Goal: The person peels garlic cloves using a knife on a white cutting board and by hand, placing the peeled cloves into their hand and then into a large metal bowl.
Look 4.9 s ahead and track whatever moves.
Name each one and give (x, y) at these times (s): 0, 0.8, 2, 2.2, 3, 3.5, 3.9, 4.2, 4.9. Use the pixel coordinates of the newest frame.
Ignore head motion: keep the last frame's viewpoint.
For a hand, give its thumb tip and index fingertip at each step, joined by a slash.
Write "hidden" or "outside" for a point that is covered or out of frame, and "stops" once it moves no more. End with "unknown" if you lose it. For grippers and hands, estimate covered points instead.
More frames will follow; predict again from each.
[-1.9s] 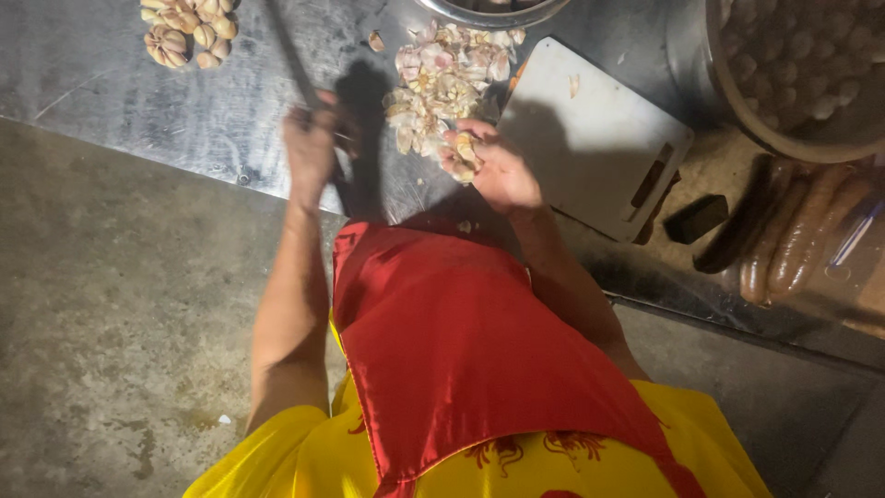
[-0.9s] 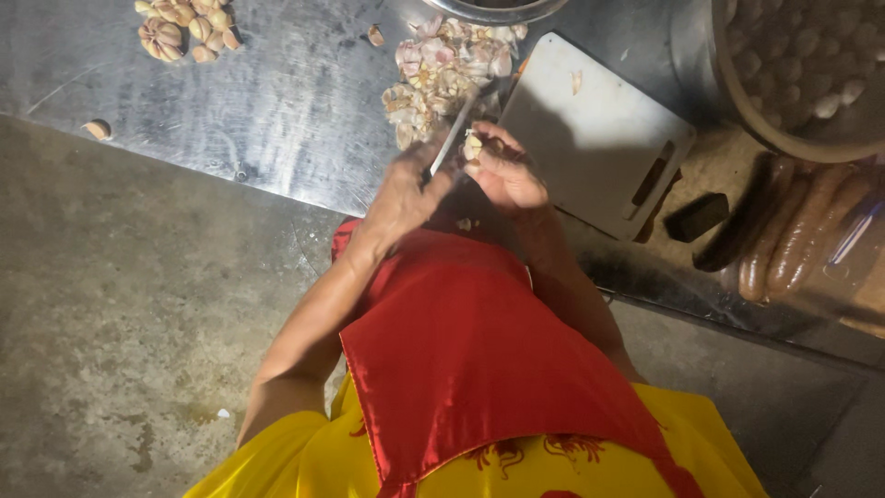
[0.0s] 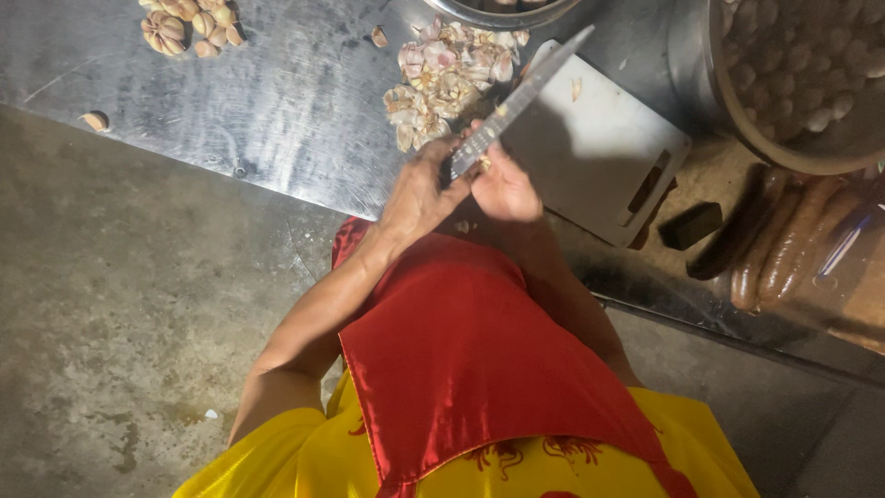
long kitchen knife: (495, 125) (508, 137) (468, 144) (470, 146) (496, 140) (502, 133) (462, 132) stops
left hand: (467, 175)/(461, 137) (478, 189)/(474, 140) (447, 162)/(466, 154) (452, 162)/(466, 145) (476, 179)/(469, 140) (483, 179)/(472, 135) (447, 150)/(465, 135) (449, 147)/(463, 128) (445, 144)/(461, 128)
right hand: (495, 143)/(477, 124) (488, 167)/(485, 136) (492, 159)/(482, 141) (481, 151)/(478, 142) (498, 160)/(502, 118) (490, 155)/(504, 125) (485, 163)/(481, 130) (481, 161)/(480, 137) (485, 150)/(478, 138)

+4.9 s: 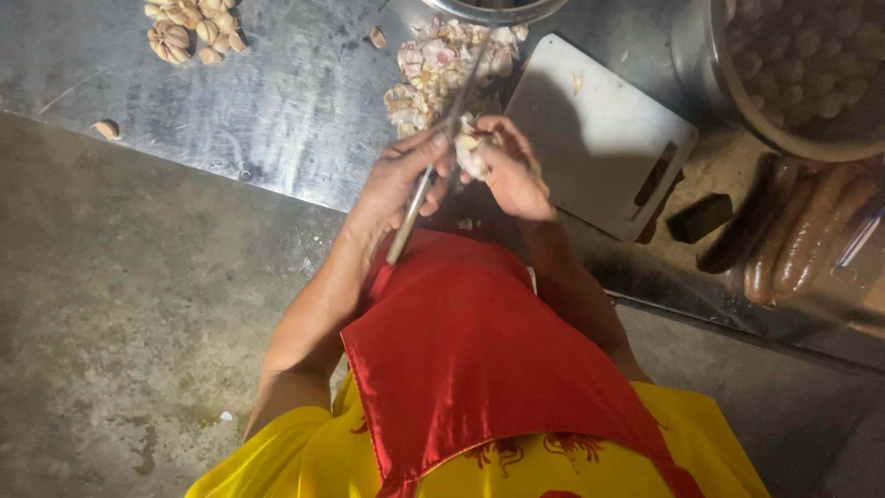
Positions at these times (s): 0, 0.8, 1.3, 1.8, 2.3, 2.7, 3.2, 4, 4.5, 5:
long kitchen knife: (451, 127) (503, 134) (500, 125) (493, 125) (455, 127) (461, 129) (432, 112) (315, 128) (501, 153) (488, 135)
single garlic clove: hidden hidden hidden hidden hidden hidden hidden (247, 83) (212, 71) (212, 71)
left hand: (440, 140)/(457, 124) (479, 174)/(468, 131) (479, 175)/(465, 126) (475, 172)/(464, 128) (444, 146)/(457, 123) (448, 150)/(459, 126) (442, 149)/(443, 123) (347, 119)/(320, 82) (478, 199)/(470, 139) (470, 167)/(471, 136)
right hand: (482, 145)/(475, 133) (499, 140)/(485, 123) (486, 150)/(484, 120) (480, 151)/(479, 125) (488, 144)/(473, 130) (473, 148)/(465, 134) (489, 137)/(470, 134) (481, 158)/(477, 119) (474, 168)/(478, 127) (485, 160)/(485, 123)

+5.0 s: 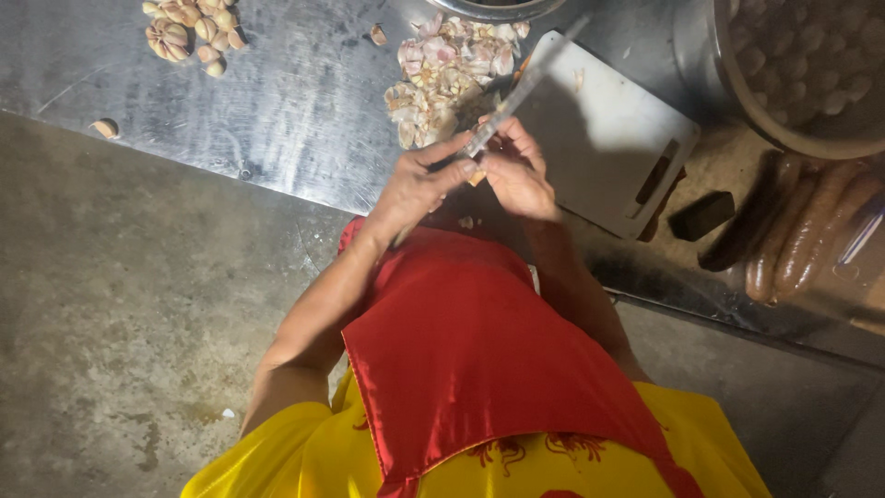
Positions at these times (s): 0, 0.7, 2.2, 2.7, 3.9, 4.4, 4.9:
long kitchen knife: (487, 133) (457, 124) (507, 158) (502, 162) (503, 149) (469, 135) (436, 114)
left hand: (468, 165)/(469, 134) (448, 146)/(457, 122) (471, 201)/(480, 157) (468, 203)/(477, 165) (478, 196)/(478, 148) (452, 164)/(461, 135) (455, 151)/(453, 145)
right hand: (484, 158)/(484, 121) (474, 151)/(476, 124) (488, 175)/(482, 160) (485, 179)/(484, 179) (498, 159)/(494, 141) (482, 163)/(479, 143) (468, 162)/(466, 138)

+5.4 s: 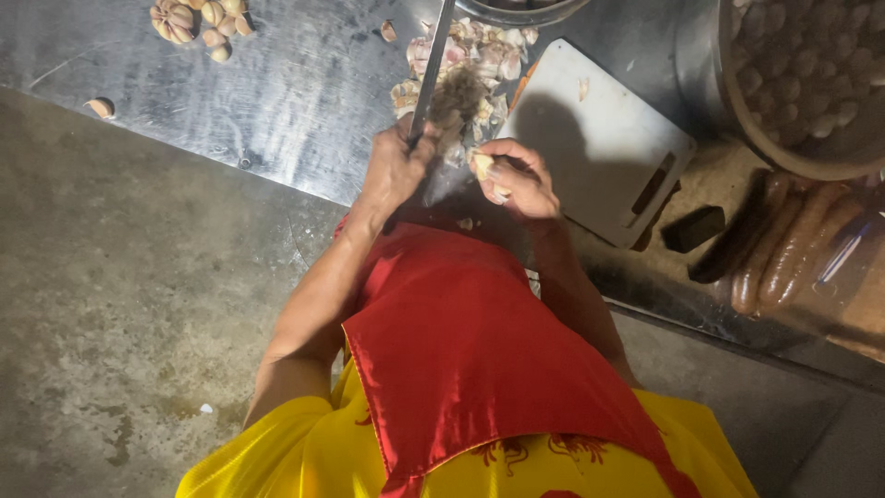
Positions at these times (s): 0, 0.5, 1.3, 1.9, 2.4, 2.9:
long kitchen knife: (426, 94) (434, 116) (305, 82) (458, 118) (454, 113) (501, 137)
partly peeled garlic bulb: (488, 174) (479, 167) (457, 152) (467, 140) (470, 141) (479, 142)
left hand: (445, 134)/(449, 120) (429, 141)/(434, 128) (324, 79)/(337, 99) (458, 160)/(452, 130) (453, 161)/(452, 126) (485, 184)/(473, 133)
right hand: (488, 170)/(479, 152) (470, 153)/(475, 141) (480, 120)/(450, 125) (482, 147)/(473, 122) (479, 156)/(474, 129) (486, 158)/(491, 130)

